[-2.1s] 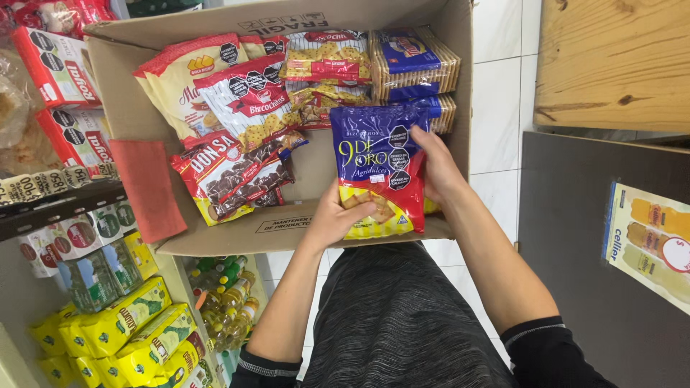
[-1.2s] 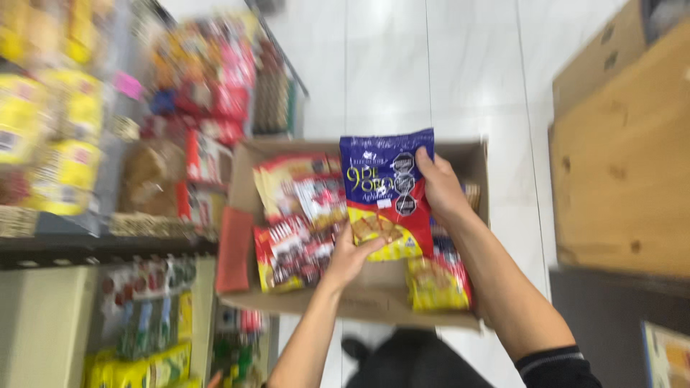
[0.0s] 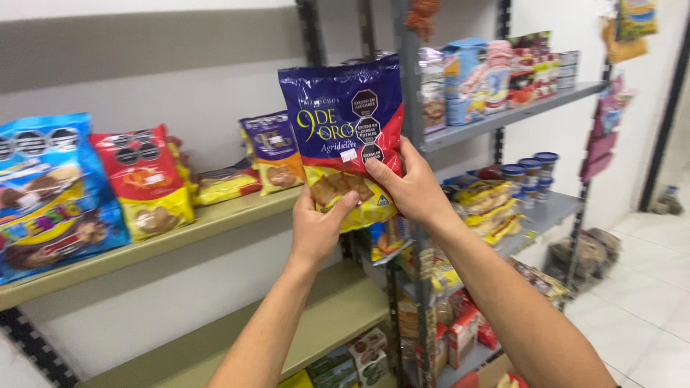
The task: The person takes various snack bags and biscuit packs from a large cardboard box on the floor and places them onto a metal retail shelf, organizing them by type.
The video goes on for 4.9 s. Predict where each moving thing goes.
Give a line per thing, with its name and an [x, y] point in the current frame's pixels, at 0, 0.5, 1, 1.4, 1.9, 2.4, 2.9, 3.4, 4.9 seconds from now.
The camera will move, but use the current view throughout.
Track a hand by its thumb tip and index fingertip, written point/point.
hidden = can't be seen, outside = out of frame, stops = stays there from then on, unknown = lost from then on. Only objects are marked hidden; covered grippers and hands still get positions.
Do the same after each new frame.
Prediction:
blue, red and yellow 9 de Oro biscuit bag: [347, 145] [217, 124] [205, 109] [208, 117] [200, 146] [210, 176] [222, 183] [222, 178] hidden
left hand: [358, 194]/[341, 177] [229, 148]/[208, 133] [230, 157]/[200, 110] [215, 154]/[191, 113] [184, 166]/[168, 138] [177, 165]/[168, 127] [203, 188]/[208, 165] [203, 184]/[212, 177] outside
right hand: [367, 159]/[378, 135] [257, 182]/[229, 138] [245, 143]/[223, 111] [239, 137]/[215, 112] [225, 148]/[223, 133] [232, 178]/[230, 162] [234, 176]/[216, 154] [240, 170]/[235, 168] outside

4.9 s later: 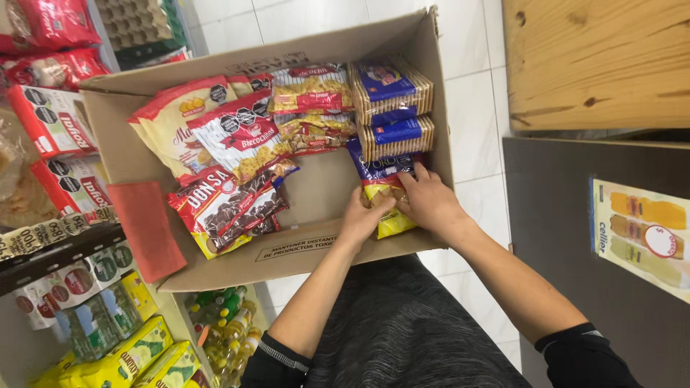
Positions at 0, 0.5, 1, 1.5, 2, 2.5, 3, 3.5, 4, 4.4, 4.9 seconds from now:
blue, red and yellow 9 de Oro biscuit bag: [386, 185] [386, 201] [355, 218] [365, 202] [382, 193] [379, 186] [365, 135] hidden hidden hidden hidden
left hand: [406, 198]/[371, 185] [393, 211]/[365, 190] [363, 252]/[339, 206] [371, 244]/[356, 210] [390, 245]/[384, 209] [387, 241]/[380, 205] [372, 191]/[350, 152] unknown
right hand: [398, 205]/[401, 176] [389, 214]/[401, 179] [376, 182]/[380, 173] [377, 160]/[375, 167] [391, 135]/[386, 132] [394, 152]/[385, 157] [385, 83]/[376, 96] unknown

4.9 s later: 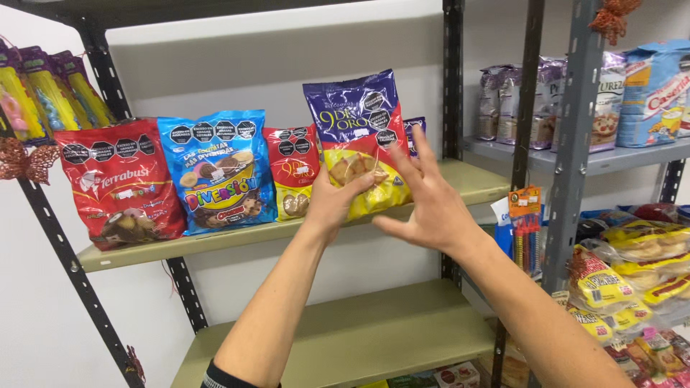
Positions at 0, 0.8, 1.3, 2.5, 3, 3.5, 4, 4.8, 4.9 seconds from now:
blue, red and yellow 9 de Oro biscuit bag: [359, 142] [355, 113] [352, 141] [360, 161] [331, 158] stops
left hand: [381, 176]/[357, 156] [352, 151]/[334, 104] [331, 158]/[338, 137] [333, 163]/[332, 161] [512, 375]/[525, 360] outside outside outside outside
right hand: [378, 222]/[388, 142] [368, 146]/[361, 114] [362, 150]/[356, 127] [362, 171]/[360, 137] [683, 366]/[673, 352] outside outside outside outside

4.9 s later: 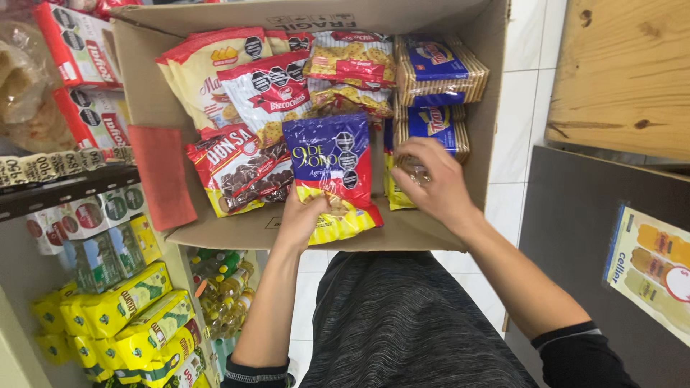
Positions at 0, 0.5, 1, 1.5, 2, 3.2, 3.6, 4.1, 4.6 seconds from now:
blue, red and yellow 9 de Oro biscuit bag: [332, 177] [356, 160] [370, 146] [363, 146] [362, 147] outside hidden hidden hidden
left hand: [332, 208]/[322, 180] [367, 214]/[360, 181] [378, 207]/[364, 173] [374, 209]/[361, 172] [372, 197]/[360, 173] [40, 241]/outside unknown
right hand: [392, 171]/[394, 154] [370, 114]/[365, 126] [380, 101]/[377, 114] [364, 126]/[366, 121] [363, 131]/[368, 123] outside unknown

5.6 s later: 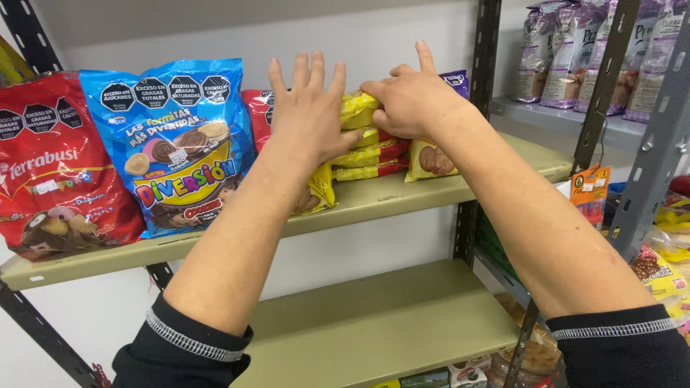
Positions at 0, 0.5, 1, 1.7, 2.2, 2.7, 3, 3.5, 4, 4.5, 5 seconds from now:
blue, red and yellow 9 de Oro biscuit bag: [361, 110] [348, 113] [348, 114] [353, 108] stops
left hand: [362, 135]/[341, 64] [309, 214]/[307, 142] [303, 196]/[312, 154] [468, 336]/[469, 310] outside outside outside outside outside outside outside
right hand: [377, 110]/[368, 92] [375, 130]/[348, 94] [377, 136]/[345, 89] [646, 280]/[656, 233] outside outside outside outside outside outside outside

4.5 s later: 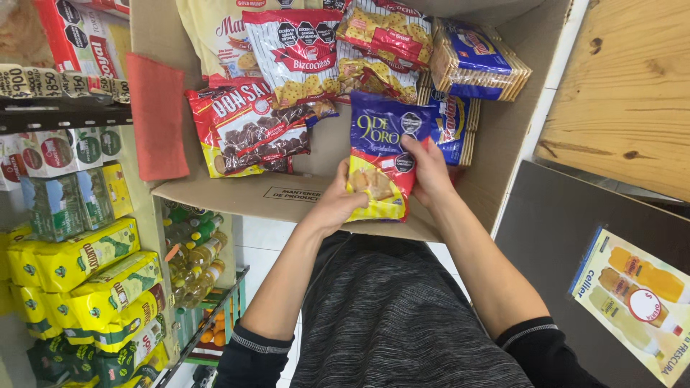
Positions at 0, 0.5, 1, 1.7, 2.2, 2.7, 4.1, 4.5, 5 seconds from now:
left hand: [364, 206]/[364, 162] [389, 200]/[385, 171] [389, 205]/[383, 169] [168, 119]/[121, 50] unknown
right hand: [399, 137]/[401, 132] [409, 112]/[411, 119] [409, 117]/[410, 112] outside unknown

